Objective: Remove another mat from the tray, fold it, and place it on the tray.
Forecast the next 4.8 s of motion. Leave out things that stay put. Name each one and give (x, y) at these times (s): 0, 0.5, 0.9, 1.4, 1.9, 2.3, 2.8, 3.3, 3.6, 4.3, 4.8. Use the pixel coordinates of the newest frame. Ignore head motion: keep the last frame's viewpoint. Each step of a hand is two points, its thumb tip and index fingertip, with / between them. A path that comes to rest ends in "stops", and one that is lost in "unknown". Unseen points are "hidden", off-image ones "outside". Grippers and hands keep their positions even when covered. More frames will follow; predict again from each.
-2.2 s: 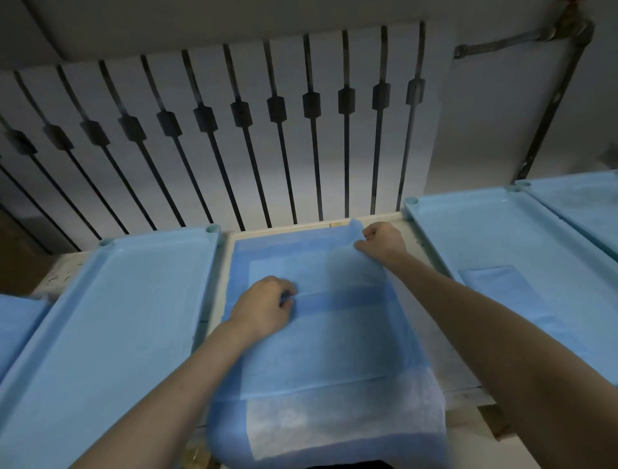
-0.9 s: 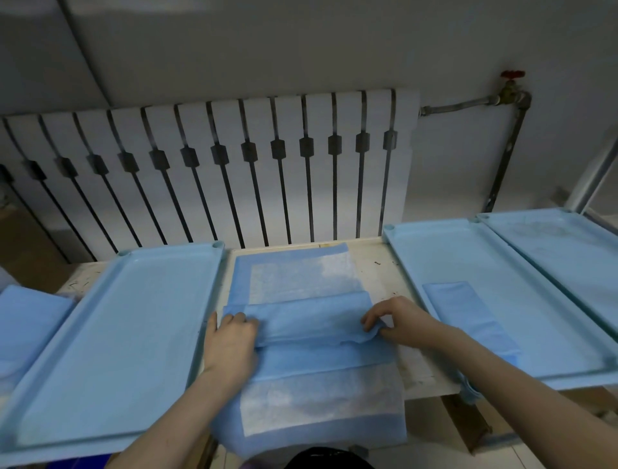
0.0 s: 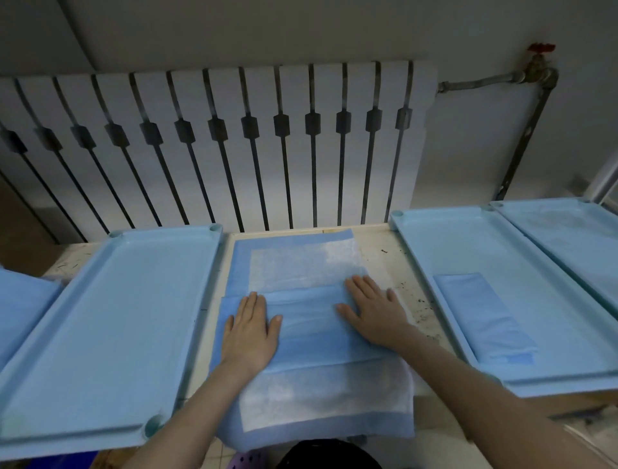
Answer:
blue disposable mat: (307, 327) (311, 330) (305, 326) (306, 289) (313, 308) (318, 310) (318, 319) (315, 315) (318, 326) (317, 320) (320, 313)
left hand: (277, 314)/(260, 292) (275, 306)/(276, 292) (259, 287)/(265, 283) (285, 192)/(291, 193) (294, 210)/(303, 204) (312, 373)/(309, 340) (304, 370)/(301, 320) (294, 388)/(297, 343) (283, 406)/(301, 360) (297, 362)/(289, 333) (290, 330)/(277, 323)
right hand: (337, 303)/(348, 277) (341, 298)/(336, 276) (354, 303)/(363, 290) (341, 310)/(334, 312) (335, 350)/(342, 335) (339, 363)/(330, 330) (360, 399)/(351, 367) (356, 349)/(352, 352) (361, 352)/(358, 366) (359, 342)/(379, 366) (362, 322)/(373, 338)

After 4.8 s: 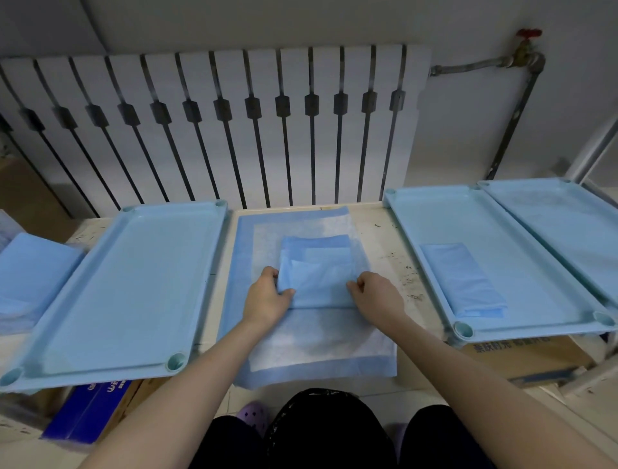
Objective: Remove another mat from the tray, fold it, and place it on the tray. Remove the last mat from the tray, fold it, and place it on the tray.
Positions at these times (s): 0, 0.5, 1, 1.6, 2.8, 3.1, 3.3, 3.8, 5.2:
blue disposable mat: (318, 274) (321, 273) (317, 276) (311, 283) (313, 288) (311, 288) (315, 293) (331, 301) (464, 272)
blue disposable mat: (307, 313) (307, 313) (307, 313) (307, 313) (307, 313) (307, 313) (307, 313) (307, 313) (320, 299)
left hand: (291, 289)/(280, 282) (311, 282)/(310, 260) (284, 281)/(276, 263) (286, 308)/(297, 292) (298, 293)/(289, 273) (294, 281)/(285, 279) (303, 291)/(296, 287) (303, 289)/(307, 273) (269, 322)/(278, 328)
right hand: (355, 282)/(364, 295) (344, 277)/(345, 265) (349, 285)/(355, 262) (341, 281)/(337, 284) (336, 285)/(338, 265) (347, 288)/(340, 280) (353, 294)/(341, 286) (344, 292)/(348, 290) (410, 287)/(397, 271)

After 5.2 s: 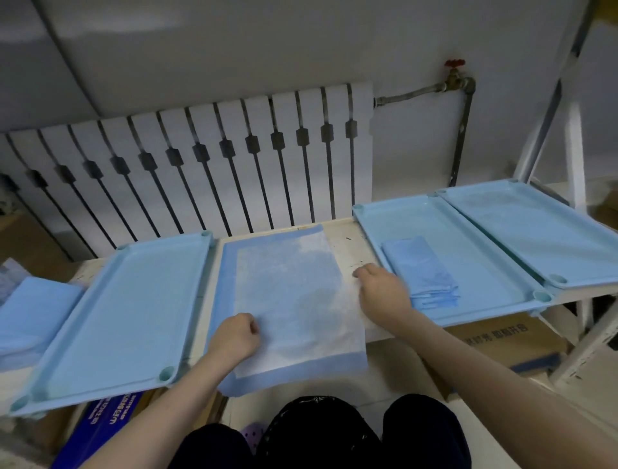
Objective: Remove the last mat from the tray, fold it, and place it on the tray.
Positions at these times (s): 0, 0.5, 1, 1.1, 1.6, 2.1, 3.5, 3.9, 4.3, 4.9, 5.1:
blue disposable mat: (288, 305) (276, 308) (273, 310) (273, 310) (274, 314) (267, 315) (299, 304) (287, 311) (292, 347) (286, 335) (281, 349)
left hand: (248, 333)/(255, 336) (229, 365)/(210, 370) (222, 376)/(224, 375) (219, 380)/(222, 377) (233, 367)/(207, 384) (237, 331)/(215, 341) (243, 339)/(248, 343) (257, 306)/(264, 289) (285, 311)/(274, 307) (244, 254)/(226, 271) (237, 299)/(221, 287)
right hand: (369, 287)/(358, 274) (303, 345)/(284, 324) (302, 352)/(284, 325) (303, 353)/(285, 325) (301, 357)/(285, 327) (252, 363)/(255, 335) (327, 302)/(330, 296) (320, 271)/(323, 279) (322, 281)/(318, 286) (313, 233)/(333, 255) (325, 276)/(332, 266)

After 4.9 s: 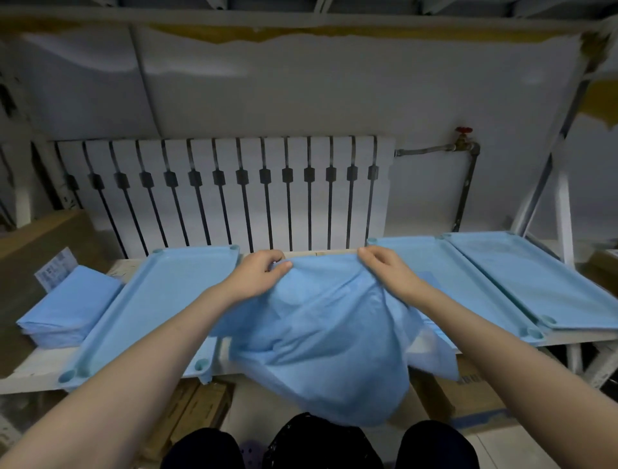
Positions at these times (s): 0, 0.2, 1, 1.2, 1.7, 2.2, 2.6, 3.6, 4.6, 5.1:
blue disposable mat: (328, 329) (321, 342) (302, 197) (293, 248) (284, 315) (293, 321) (296, 321) (298, 310) (292, 312) (292, 309)
left hand: (291, 262)/(275, 274) (280, 299)/(267, 288) (224, 184)/(247, 170) (222, 265)/(237, 259) (211, 323)/(212, 319) (230, 310)/(238, 299) (254, 319)/(255, 305) (242, 278)/(242, 282) (243, 268)/(239, 255) (234, 273)/(225, 274)
right hand: (354, 250)/(364, 272) (355, 289)/(361, 282) (386, 200)/(365, 189) (367, 267)/(347, 269) (358, 347)/(356, 355) (346, 317)/(340, 306) (341, 309)/(343, 312) (364, 269)/(370, 269) (334, 274)/(334, 260) (324, 289)/(320, 287)

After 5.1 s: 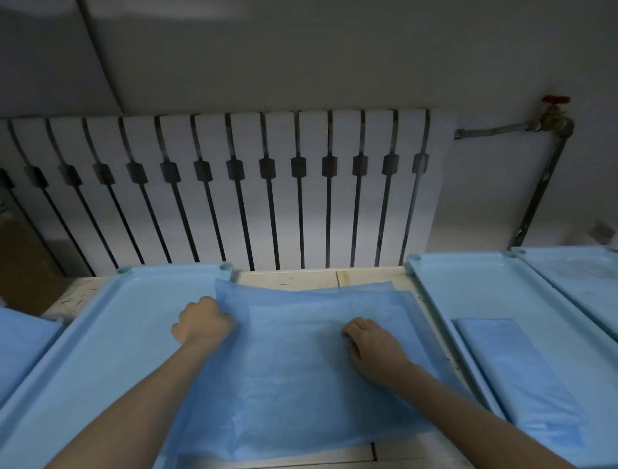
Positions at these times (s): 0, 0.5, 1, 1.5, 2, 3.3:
blue disposable mat: (304, 369) (321, 380) (331, 389) (329, 396) (332, 395) (340, 395)
left hand: (221, 313)/(209, 312) (266, 297)/(274, 273) (292, 312)/(303, 269) (317, 314)/(317, 305) (302, 291)/(295, 302) (302, 308)/(319, 302)
right hand: (351, 338)/(345, 332) (361, 350)/(360, 349) (327, 328)/(342, 274) (337, 307)/(326, 302) (327, 295)/(329, 304) (310, 291)/(316, 286)

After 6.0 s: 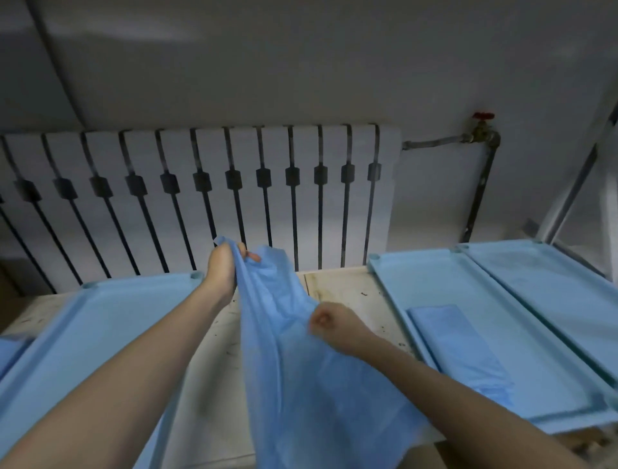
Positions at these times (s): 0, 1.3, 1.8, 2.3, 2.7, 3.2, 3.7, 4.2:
blue disposable mat: (314, 372) (283, 356) (359, 426) (313, 381) (304, 357) (303, 356) (300, 357) (298, 360)
left hand: (239, 257)/(241, 259) (201, 242)/(199, 248) (174, 308)/(187, 331) (211, 273)/(210, 282) (247, 282)/(243, 275) (278, 367)/(275, 338) (230, 452)/(229, 430) (256, 452)/(262, 417)
right hand: (310, 325)/(312, 330) (340, 247)/(342, 253) (430, 242)/(443, 246) (383, 247)/(359, 238) (350, 274)/(339, 239) (338, 343)/(336, 335) (389, 413)/(377, 399) (378, 426)/(366, 416)

